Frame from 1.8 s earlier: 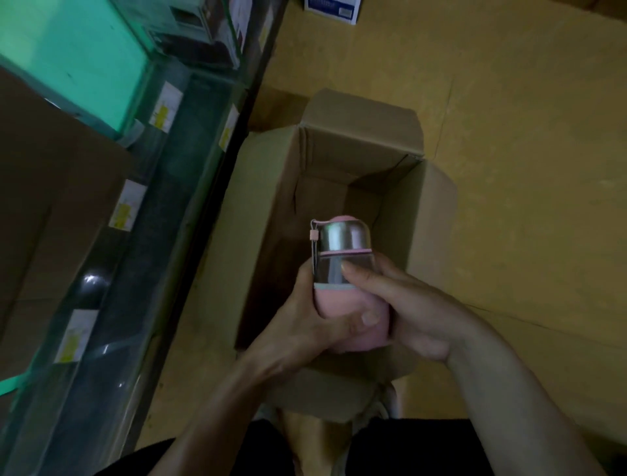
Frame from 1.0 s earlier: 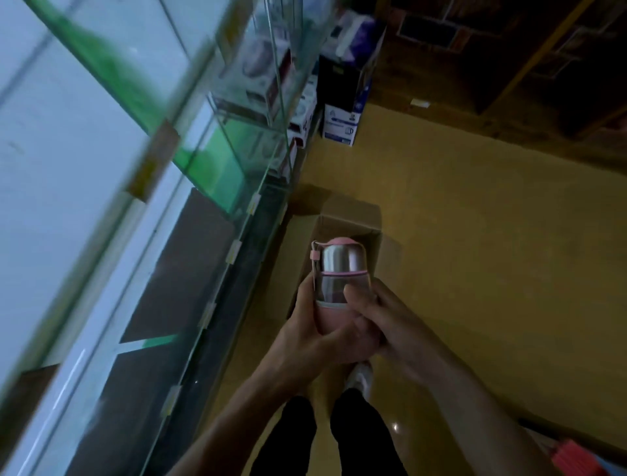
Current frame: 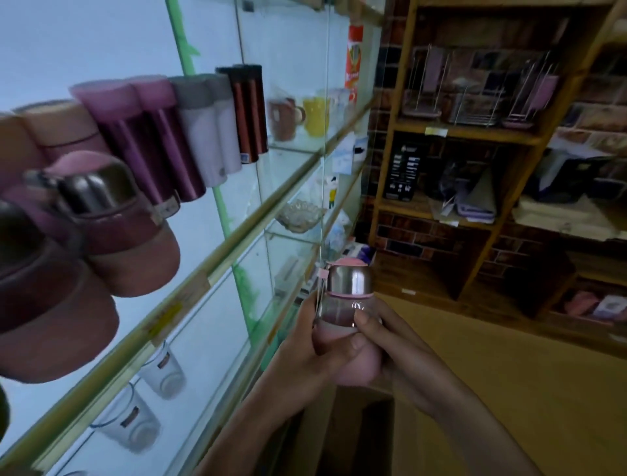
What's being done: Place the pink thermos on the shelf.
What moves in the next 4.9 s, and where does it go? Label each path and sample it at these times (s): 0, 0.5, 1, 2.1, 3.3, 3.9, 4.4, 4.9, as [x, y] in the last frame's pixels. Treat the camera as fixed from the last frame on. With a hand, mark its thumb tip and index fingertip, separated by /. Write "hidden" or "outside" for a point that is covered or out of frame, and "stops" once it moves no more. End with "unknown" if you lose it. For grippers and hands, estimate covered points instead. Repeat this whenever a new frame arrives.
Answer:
pink thermos with steel lid: [349, 322] [304, 244] [270, 186] [213, 171] [185, 183] [176, 186] [176, 184] [171, 184]
left hand: [362, 339]/[344, 288] [318, 261]/[294, 205] [296, 213]/[265, 157] [250, 181]/[192, 135] [239, 227]/[179, 179] [230, 227]/[181, 179] [227, 227]/[200, 187] [252, 223]/[234, 185]
right hand: [355, 314]/[340, 293] [313, 235]/[295, 223] [263, 184]/[252, 165] [215, 177]/[194, 148] [184, 192]/[167, 164] [176, 193]/[158, 166] [196, 193]/[186, 161] [244, 204]/[237, 172]

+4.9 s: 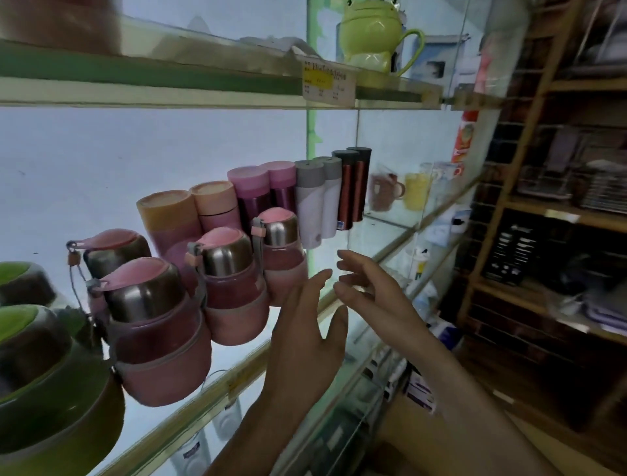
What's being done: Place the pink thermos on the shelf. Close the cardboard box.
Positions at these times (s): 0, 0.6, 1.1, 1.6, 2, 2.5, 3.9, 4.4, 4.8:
cardboard box with green flaps: [392, 463] [392, 463] [392, 463] [392, 463] [392, 463] [392, 463] outside outside outside
left hand: [341, 307]/[333, 270] [416, 400]/[410, 357] outside/[422, 446] outside outside outside outside outside outside
right hand: [337, 285]/[337, 254] [416, 398]/[420, 369] outside/[448, 459] outside outside outside outside outside outside

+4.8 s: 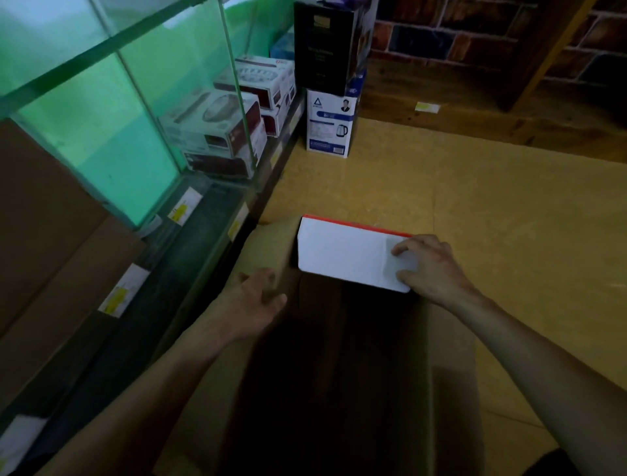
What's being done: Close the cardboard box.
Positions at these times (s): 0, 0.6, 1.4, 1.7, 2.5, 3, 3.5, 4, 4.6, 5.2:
cardboard box with green flaps: [333, 358] [341, 361] [351, 339] [351, 338] [339, 327] [364, 380] [390, 426] [376, 395] [371, 388] [404, 409]
left hand: [285, 293]/[272, 267] [268, 341]/[264, 275] [296, 294]/[284, 249] [306, 289]/[294, 245] [285, 403]/[267, 363] [289, 438]/[271, 394] [272, 416]/[269, 404] [259, 411]/[236, 388] [245, 421]/[203, 411] [370, 465]/[355, 406]
right hand: [401, 276]/[393, 252] [416, 312]/[404, 260] [405, 287]/[414, 245] [397, 290]/[403, 248] [318, 414]/[324, 376] [314, 473]/[305, 417] outside/[300, 464] [356, 379]/[339, 335] [306, 442]/[296, 390] [363, 430]/[360, 383]

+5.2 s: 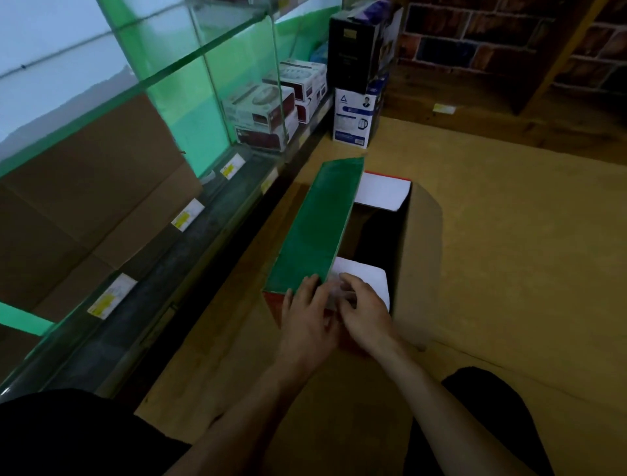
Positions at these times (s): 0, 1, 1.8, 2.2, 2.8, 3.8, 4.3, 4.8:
cardboard box with green flaps: [355, 255] [358, 255] [353, 250] [351, 247] [349, 249] [298, 226] [290, 224] [290, 223]
left hand: [337, 308]/[333, 277] [394, 324]/[380, 289] [374, 316]/[368, 281] [320, 266]/[311, 269] [331, 264]/[299, 236] [280, 238]/[258, 213] [276, 237]/[259, 211] [278, 243]/[263, 219]
right hand: [337, 293]/[340, 272] [407, 332]/[420, 314] [383, 316]/[368, 312] [360, 291]/[361, 276] [355, 281]/[391, 260] [290, 257]/[336, 231] [290, 255]/[341, 233] [295, 253]/[340, 230]

